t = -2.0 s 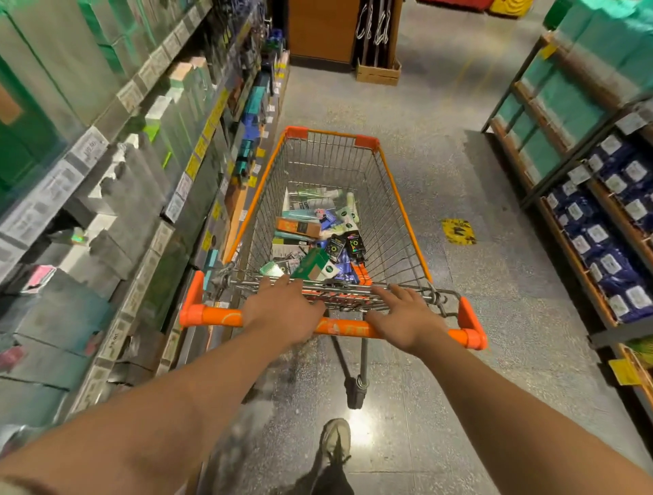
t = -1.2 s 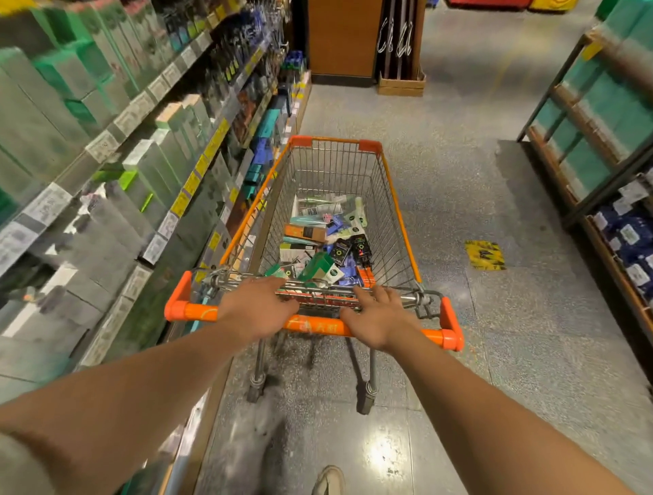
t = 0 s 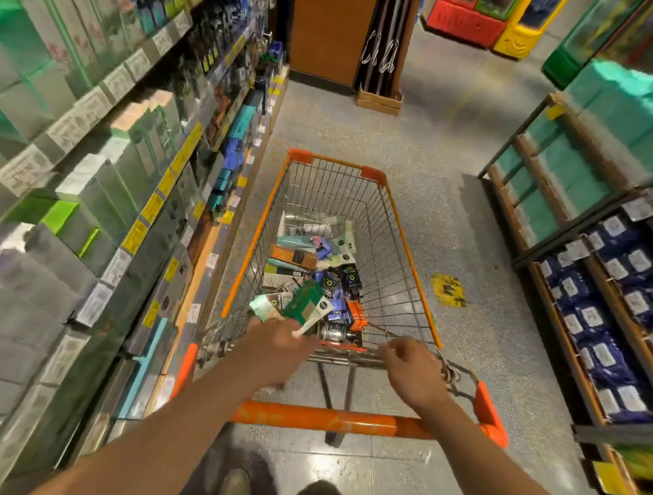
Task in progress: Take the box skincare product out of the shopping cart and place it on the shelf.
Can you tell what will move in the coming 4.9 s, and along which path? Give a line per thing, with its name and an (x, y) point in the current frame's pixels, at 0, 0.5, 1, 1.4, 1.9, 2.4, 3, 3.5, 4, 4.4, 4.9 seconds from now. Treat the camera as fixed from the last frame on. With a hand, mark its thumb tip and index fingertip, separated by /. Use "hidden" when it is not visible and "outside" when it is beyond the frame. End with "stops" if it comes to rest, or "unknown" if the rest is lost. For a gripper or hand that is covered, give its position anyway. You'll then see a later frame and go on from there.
tall orange L'Oréal box: (294, 257) (294, 257) (294, 257) (293, 268) (300, 274) (310, 258) (163, 241) outside hidden hidden hidden
left hand: (317, 333)/(301, 325) (298, 258)/(300, 269) (287, 253)/(292, 261) (274, 265)/(280, 270) (284, 261)/(288, 268) (282, 229)/(283, 237) outside/(31, 214) unknown
right hand: (378, 340)/(384, 347) (344, 284)/(348, 283) (315, 265)/(321, 266) (298, 265)/(313, 262) (312, 266)/(319, 273) (326, 255)/(322, 265) (179, 262)/(183, 261) unknown

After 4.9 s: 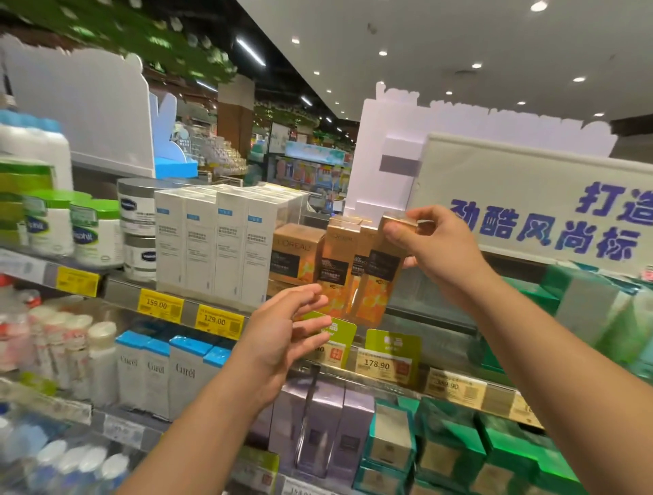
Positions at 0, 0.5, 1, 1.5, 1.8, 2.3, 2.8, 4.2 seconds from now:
tall orange L'Oréal box: (382, 270) (373, 281) (374, 281) (369, 278) stops
left hand: (312, 291)/(322, 289) (313, 280)/(326, 277) (316, 181)/(317, 167) (346, 208)/(334, 210) (339, 215)/(334, 235) (350, 211)/(336, 206) (362, 192)/(337, 161) unknown
right hand: (387, 224)/(404, 213) (370, 263)/(393, 233) (356, 297)/(369, 272) (353, 296)/(365, 276) (351, 294)/(369, 281) (350, 293)/(359, 291) (390, 272)/(404, 260) unknown

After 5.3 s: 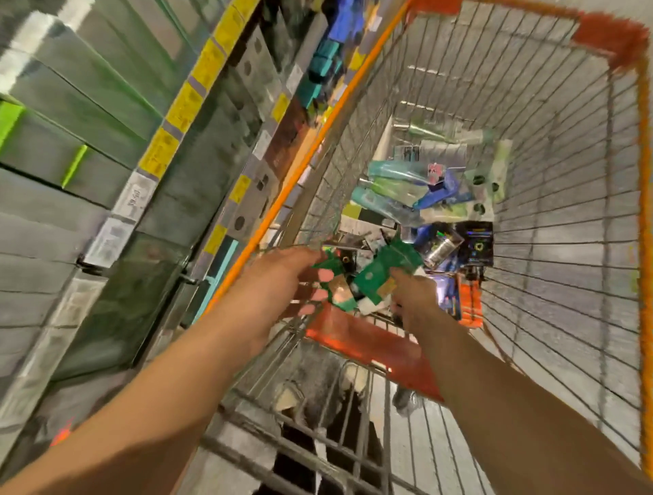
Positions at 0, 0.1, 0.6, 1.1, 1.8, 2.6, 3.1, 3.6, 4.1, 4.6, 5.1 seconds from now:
green box with gold label: (388, 270) (386, 271) (384, 277) (359, 185) hidden hidden hidden hidden hidden hidden hidden
left hand: (314, 253)/(326, 258) (308, 251)/(320, 256) (307, 254)/(315, 258) (249, 179)/(308, 223) unknown
right hand: (386, 269)/(393, 280) (373, 268)/(390, 282) (366, 282)/(377, 287) (376, 234)/(394, 166) unknown

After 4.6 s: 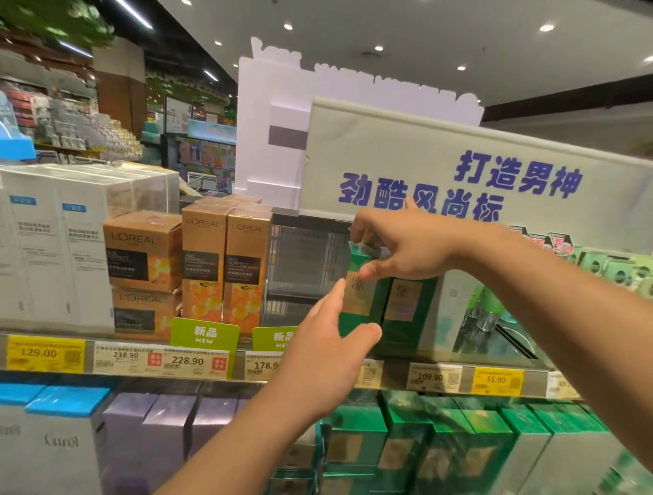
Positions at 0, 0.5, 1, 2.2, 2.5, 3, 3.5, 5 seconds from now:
left hand: (380, 315)/(348, 262) (378, 315)/(361, 269) (274, 284)/(261, 239) (158, 327)/(132, 269) (152, 399)/(153, 323) outside outside outside
right hand: (355, 270)/(355, 238) (380, 275)/(363, 239) (256, 183)/(256, 171) (146, 236)/(145, 214) (215, 325)/(216, 291) outside unknown

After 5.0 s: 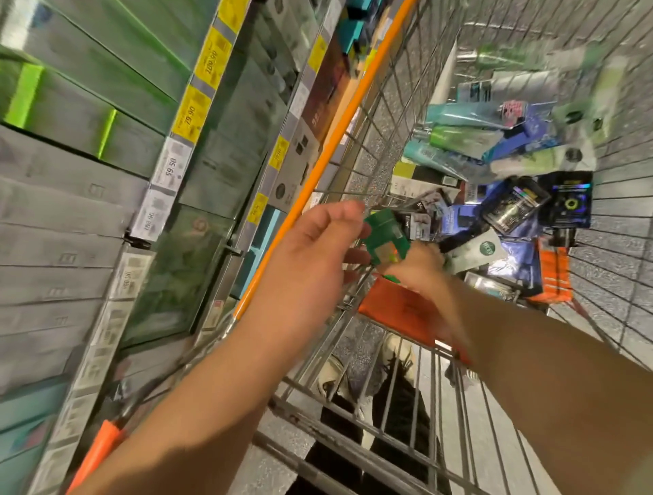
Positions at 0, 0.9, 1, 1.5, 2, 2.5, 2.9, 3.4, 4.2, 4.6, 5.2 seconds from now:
green box with gold label: (387, 245) (237, 131) hidden hidden hidden hidden hidden hidden hidden hidden hidden
right hand: (376, 269)/(402, 257) (258, 225)/(303, 175) outside/(68, 149) unknown

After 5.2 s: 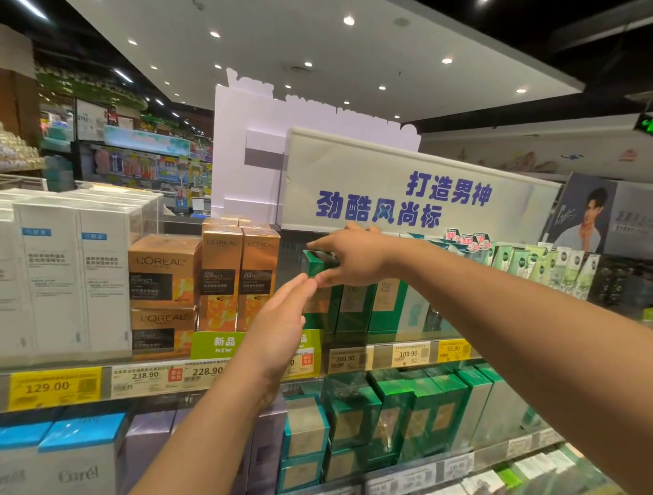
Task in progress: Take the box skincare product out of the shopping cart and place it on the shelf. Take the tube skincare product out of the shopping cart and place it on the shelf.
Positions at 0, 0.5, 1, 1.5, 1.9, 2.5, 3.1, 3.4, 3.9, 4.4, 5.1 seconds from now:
left hand: (313, 275)/(310, 268) (345, 300)/(345, 273) outside/(577, 451) outside unknown
right hand: (309, 275)/(304, 241) (367, 274)/(361, 257) outside/(571, 480) outside unknown

